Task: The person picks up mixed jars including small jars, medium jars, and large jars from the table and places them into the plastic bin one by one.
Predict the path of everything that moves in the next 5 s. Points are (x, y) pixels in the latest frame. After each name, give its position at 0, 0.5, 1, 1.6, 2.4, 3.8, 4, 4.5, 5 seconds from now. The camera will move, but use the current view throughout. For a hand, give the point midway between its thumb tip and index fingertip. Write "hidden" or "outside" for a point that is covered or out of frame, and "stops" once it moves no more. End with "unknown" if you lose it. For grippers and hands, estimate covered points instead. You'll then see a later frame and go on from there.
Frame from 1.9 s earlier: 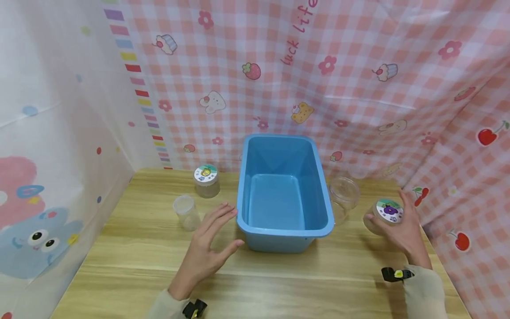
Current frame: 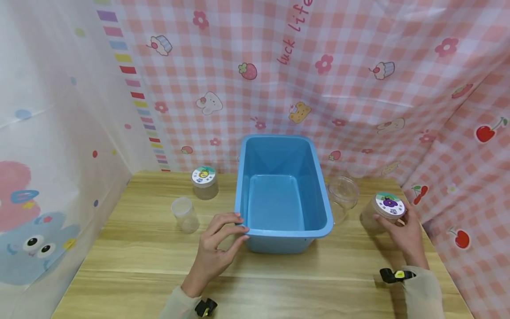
clear jar with grape-picture lid: (384, 211) (387, 202) (392, 191) (385, 178) (357, 163) (325, 147) (317, 145) (310, 146) (263, 182)
right hand: (378, 204) (382, 196) (387, 188) (380, 174) (352, 161) (320, 145) (314, 145) (307, 146) (308, 147)

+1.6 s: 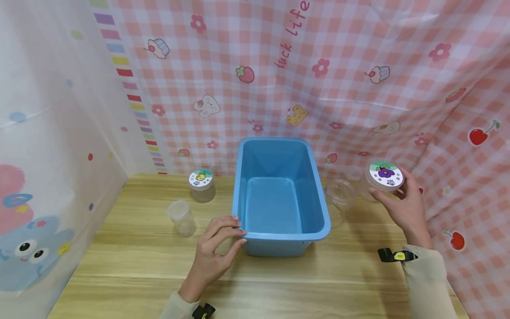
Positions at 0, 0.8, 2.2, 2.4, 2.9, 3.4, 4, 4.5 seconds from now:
clear jar with grape-picture lid: (382, 180) (354, 166) (322, 149) (314, 148) (307, 149) (261, 184) stops
right hand: (377, 177) (349, 163) (317, 147) (311, 148) (304, 148) (305, 149) (307, 155) (315, 158)

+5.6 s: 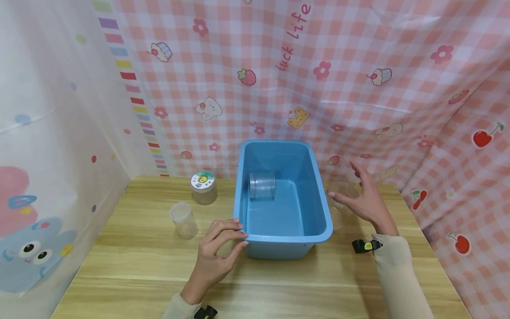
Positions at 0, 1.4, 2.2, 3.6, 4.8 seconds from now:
large clear plastic jar: (340, 203) (341, 200) (342, 199) (345, 185) (343, 161)
right hand: (336, 175) (334, 195) (335, 195) (341, 178) (335, 156)

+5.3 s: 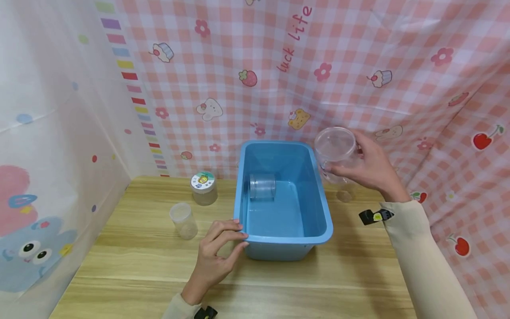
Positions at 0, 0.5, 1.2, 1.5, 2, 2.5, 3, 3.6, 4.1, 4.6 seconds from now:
large clear plastic jar: (335, 154) (321, 148) (296, 151) (293, 152) (279, 222) stops
right hand: (326, 150) (311, 148) (289, 151) (285, 152) (288, 150) (298, 150) (310, 153) (324, 154) (336, 156) (344, 161)

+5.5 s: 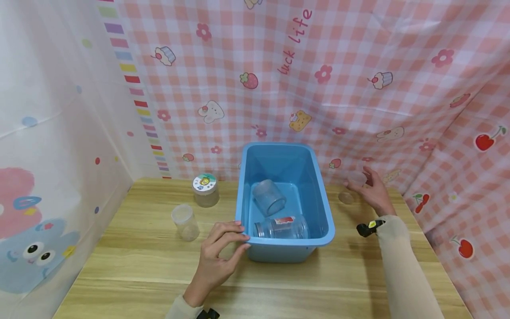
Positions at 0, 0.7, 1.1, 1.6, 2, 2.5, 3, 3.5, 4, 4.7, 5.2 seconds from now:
small narrow clear jar: (351, 190) (352, 187) (352, 188) (352, 188) (351, 187) (348, 185) (346, 183) (343, 178) (341, 172) (337, 163) (325, 157)
right hand: (350, 174) (349, 179) (349, 179) (349, 178) (349, 177) (345, 176) (342, 173) (339, 169) (338, 165) (331, 156) (320, 152)

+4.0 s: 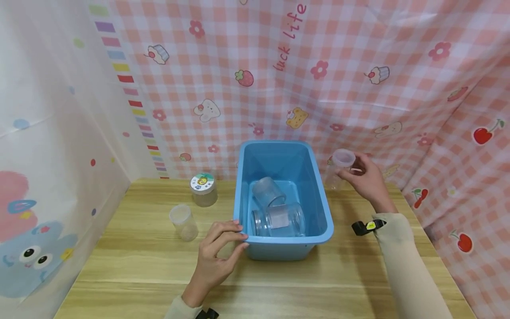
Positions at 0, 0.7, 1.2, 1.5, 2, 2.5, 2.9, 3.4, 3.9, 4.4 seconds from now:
small narrow clear jar: (339, 169) (334, 160) (322, 154) (310, 157) (296, 160) (259, 199) stops
right hand: (336, 161) (329, 153) (317, 149) (306, 152) (290, 161) (291, 162) (293, 166) (299, 175) (306, 199) (308, 225)

